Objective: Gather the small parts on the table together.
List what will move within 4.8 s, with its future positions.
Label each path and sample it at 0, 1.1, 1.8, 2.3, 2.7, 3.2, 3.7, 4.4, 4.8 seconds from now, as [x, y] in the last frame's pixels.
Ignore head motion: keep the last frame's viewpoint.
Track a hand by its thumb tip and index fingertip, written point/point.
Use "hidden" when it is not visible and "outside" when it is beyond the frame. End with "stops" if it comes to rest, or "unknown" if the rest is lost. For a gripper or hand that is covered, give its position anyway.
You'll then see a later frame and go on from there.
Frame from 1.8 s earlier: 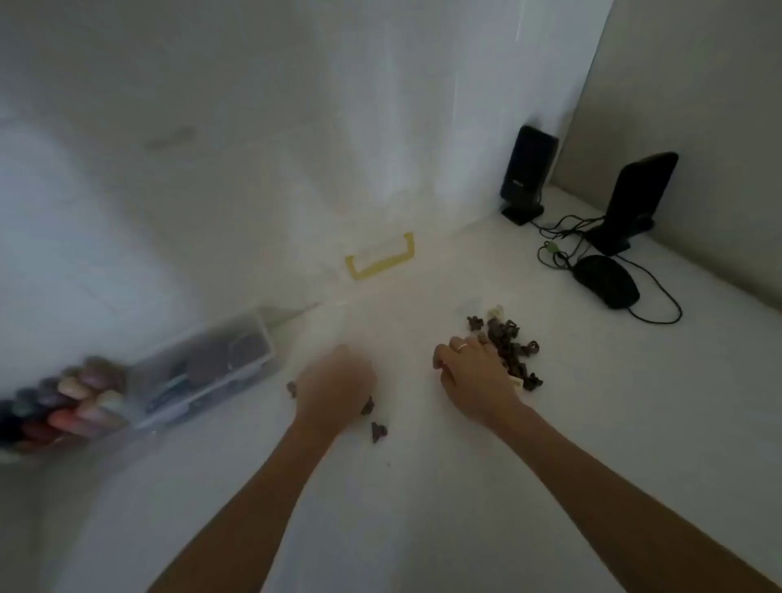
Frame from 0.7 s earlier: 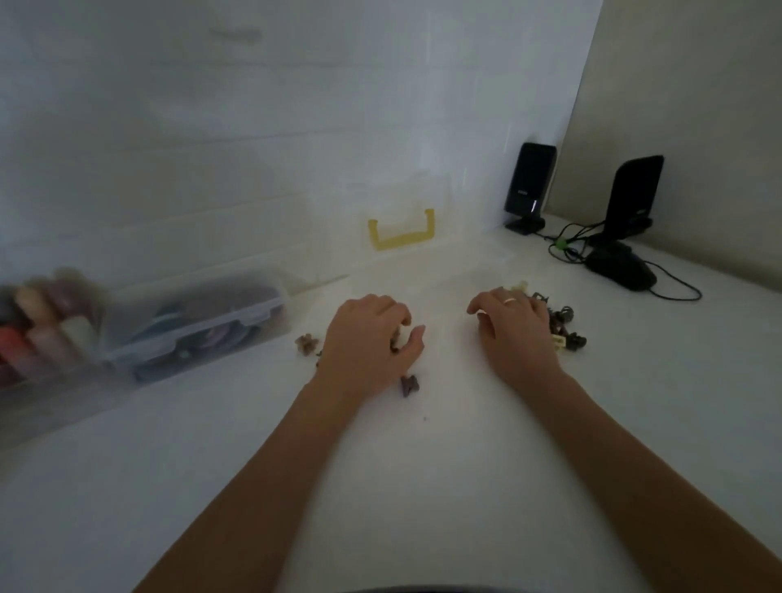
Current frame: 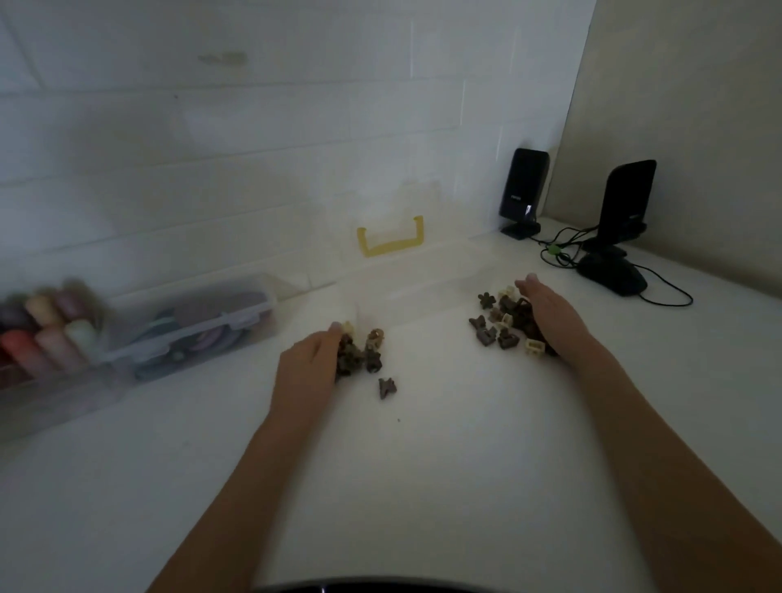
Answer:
pile of small hair clips: [511, 323] [503, 326] [521, 327] [532, 367] [551, 389] [569, 387] [564, 388] [576, 416] [488, 415]
smaller bunch of brown hair clips: [358, 352] [380, 362] hidden hidden hidden hidden hidden hidden hidden
cream rectangular hair clip: [534, 348] [527, 352] [532, 352] [551, 389] [542, 417] [555, 418] [546, 419] [555, 437] [552, 437]
left hand: [332, 322]/[337, 345] [352, 313]/[370, 329] [487, 293]/[502, 327] [470, 298]/[501, 316] [514, 306]/[519, 314] [510, 317]/[528, 334] [489, 336]/[502, 326] [495, 349]/[471, 331] [330, 312]/[335, 310]
right hand: [525, 276]/[516, 285] [519, 299]/[504, 307] [521, 270]/[510, 278] [536, 294]/[499, 329] [553, 309]/[512, 313] [550, 317]/[515, 332] [529, 294]/[509, 299] [533, 307]/[500, 315] [429, 302]/[425, 288]

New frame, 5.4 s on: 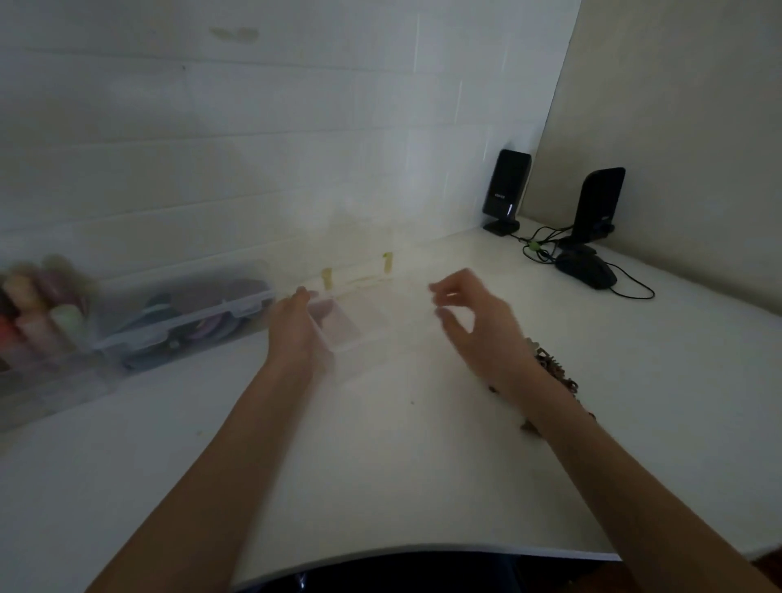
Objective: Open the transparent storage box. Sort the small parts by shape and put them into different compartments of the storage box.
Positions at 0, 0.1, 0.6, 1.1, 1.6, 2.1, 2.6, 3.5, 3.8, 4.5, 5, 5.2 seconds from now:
transparent storage box with yellow handle: [376, 312] [382, 313] [384, 291] [385, 285] [388, 290] [392, 289] [376, 291] [405, 291] [393, 291] [405, 289] stops
tan flower hair clip: hidden hidden [463, 342] [456, 347] [388, 311] [328, 356] stops
cream flower hair clip: hidden hidden [466, 362] [466, 362] [466, 362] [466, 362] [469, 360] [387, 354] [325, 347] stops
left hand: [307, 292]/[321, 295] [307, 290]/[320, 292] [301, 271]/[319, 265] [284, 259]/[316, 267] [283, 265]/[315, 273] [288, 269]/[321, 273] [274, 268]/[304, 272] [302, 268]/[334, 273] [292, 270]/[325, 276] [302, 268]/[331, 276] stops
right hand: [440, 310]/[435, 298] [492, 302]/[484, 295] [478, 334]/[468, 334] [451, 339]/[443, 336] [391, 322]/[398, 300] [336, 356]/[335, 353] [460, 361]/[457, 345] [386, 356]/[400, 359] [342, 340]/[342, 334] [469, 353]/[482, 324] [443, 348]/[455, 333] [433, 354]/[439, 346]

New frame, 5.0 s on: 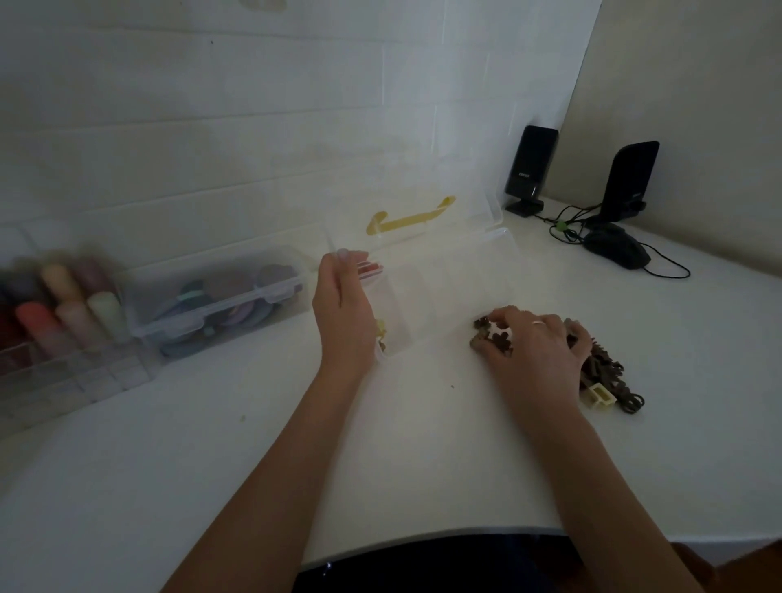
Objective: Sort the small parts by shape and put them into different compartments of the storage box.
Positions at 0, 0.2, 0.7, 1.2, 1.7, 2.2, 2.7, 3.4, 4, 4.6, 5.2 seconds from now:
brown heart hair clip: hidden [475, 343] [454, 318] [410, 327] stops
dark brown flower hair clip: hidden hidden hidden hidden [486, 331] [478, 330] [463, 333] [437, 338] [378, 338] stops
left hand: [338, 254]/[367, 259] [339, 254]/[368, 260] [338, 254]/[369, 260] [335, 253]/[367, 260] [333, 240]/[359, 261] [331, 239]/[354, 261] [325, 240]/[357, 257] [324, 240]/[355, 254] [333, 240]/[366, 252] stops
right hand: [480, 332]/[490, 317] [470, 338]/[474, 330] [441, 322]/[461, 316] [452, 312]/[437, 301] [509, 326]/[507, 322] [477, 333]/[493, 328] [478, 337]/[482, 337] [451, 339]/[439, 319] [415, 304]/[402, 294] [493, 347]/[486, 321] [494, 352]/[483, 330]

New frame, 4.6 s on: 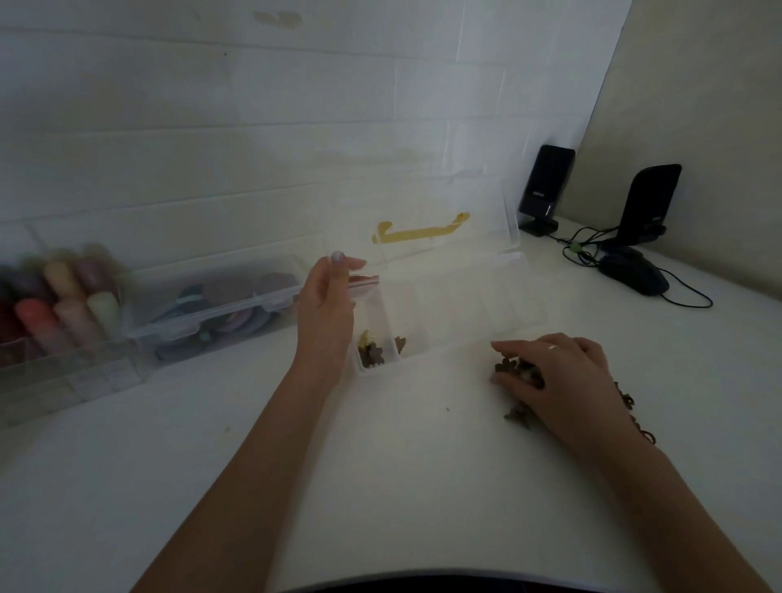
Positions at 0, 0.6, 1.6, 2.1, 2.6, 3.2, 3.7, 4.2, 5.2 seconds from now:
dark brown flower hair clip: [505, 367] [490, 364] [368, 341] [368, 341] [368, 341] hidden hidden hidden hidden
taupe flower hair clip: hidden hidden hidden [508, 376] [510, 361] [423, 347] [374, 353] [370, 337] hidden
right hand: [494, 370]/[488, 342] [494, 375]/[483, 351] [421, 338]/[409, 331] [524, 375]/[506, 347] [504, 371]/[505, 352] [418, 354]/[430, 346] [419, 341]/[388, 357] [418, 351]/[375, 345] [512, 420]/[506, 408]

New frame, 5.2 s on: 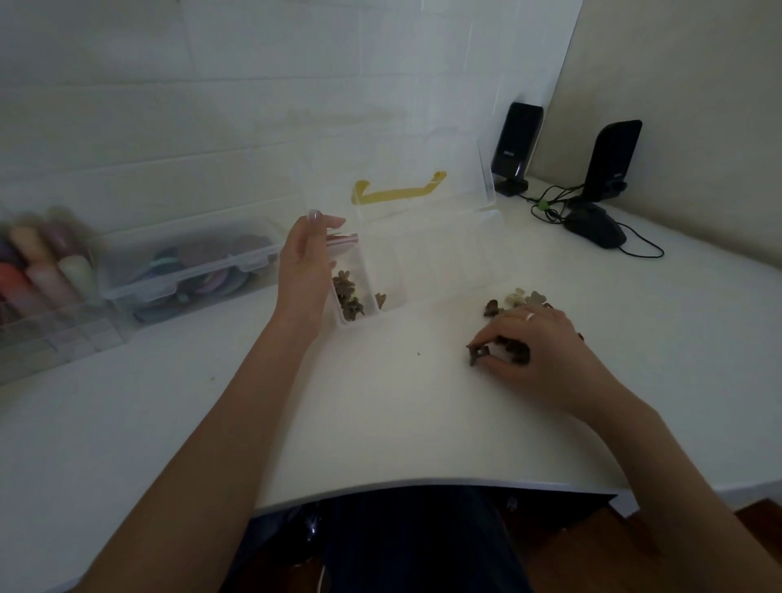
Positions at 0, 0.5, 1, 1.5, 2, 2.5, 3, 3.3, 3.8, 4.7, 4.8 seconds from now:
transparent storage box with yellow handle: [411, 241] [413, 239] [416, 236] [417, 244] [423, 247] [427, 245] stops
gray-brown flower hair clip: [477, 353] [367, 274] [344, 285] [351, 290] [351, 290] [351, 290] hidden hidden hidden hidden hidden
gray-brown flower hair clip: hidden hidden hidden hidden [500, 332] [473, 318] [360, 288] [364, 292] [362, 296] [362, 296] hidden
left hand: [316, 211]/[345, 227] [314, 213]/[347, 227] [314, 218]/[346, 230] [316, 217]/[350, 231] [320, 214]/[354, 232] [325, 216]/[357, 232] stops
right hand: [475, 359]/[470, 349] [366, 290]/[378, 271] [350, 281]/[345, 276] [455, 264]/[448, 267] [505, 338]/[501, 324] [470, 328]/[471, 308] [374, 281]/[365, 277] [406, 285]/[374, 282] [411, 297]/[364, 297] [539, 319]/[539, 301] [533, 345]/[554, 329]

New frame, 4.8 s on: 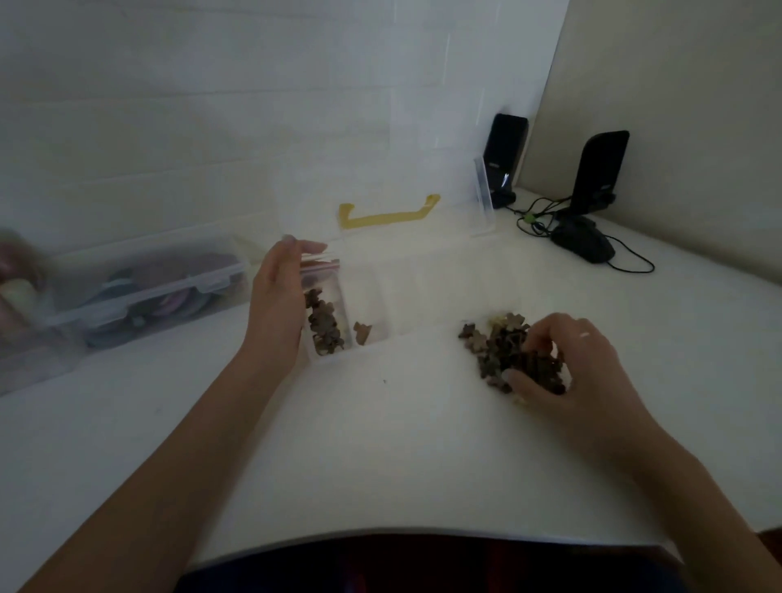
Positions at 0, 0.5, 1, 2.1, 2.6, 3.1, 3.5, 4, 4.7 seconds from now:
transparent storage box with yellow handle: [397, 264] [397, 264] [398, 264] [376, 262] [376, 262] [376, 263] [377, 261] [379, 262] [385, 258]
cream rectangular hair clip: [523, 392] [517, 382] [436, 327] [381, 317] stops
beige flower hair clip: hidden hidden hidden [494, 317] [469, 317] [478, 301] [464, 288] [450, 291] [418, 308]
left hand: [287, 237]/[321, 254] [287, 238]/[323, 254] [286, 238]/[323, 253] [257, 230]/[298, 248] [257, 234]/[297, 251] [260, 232]/[299, 250] [261, 231]/[301, 249] stops
right hand: [505, 373]/[526, 355] [497, 396]/[506, 372] [434, 343]/[444, 332] [488, 312]/[484, 300] [467, 312]/[463, 305] [482, 284]/[468, 279] [479, 287]/[459, 273] [455, 304]/[450, 277] [419, 316]/[424, 304]

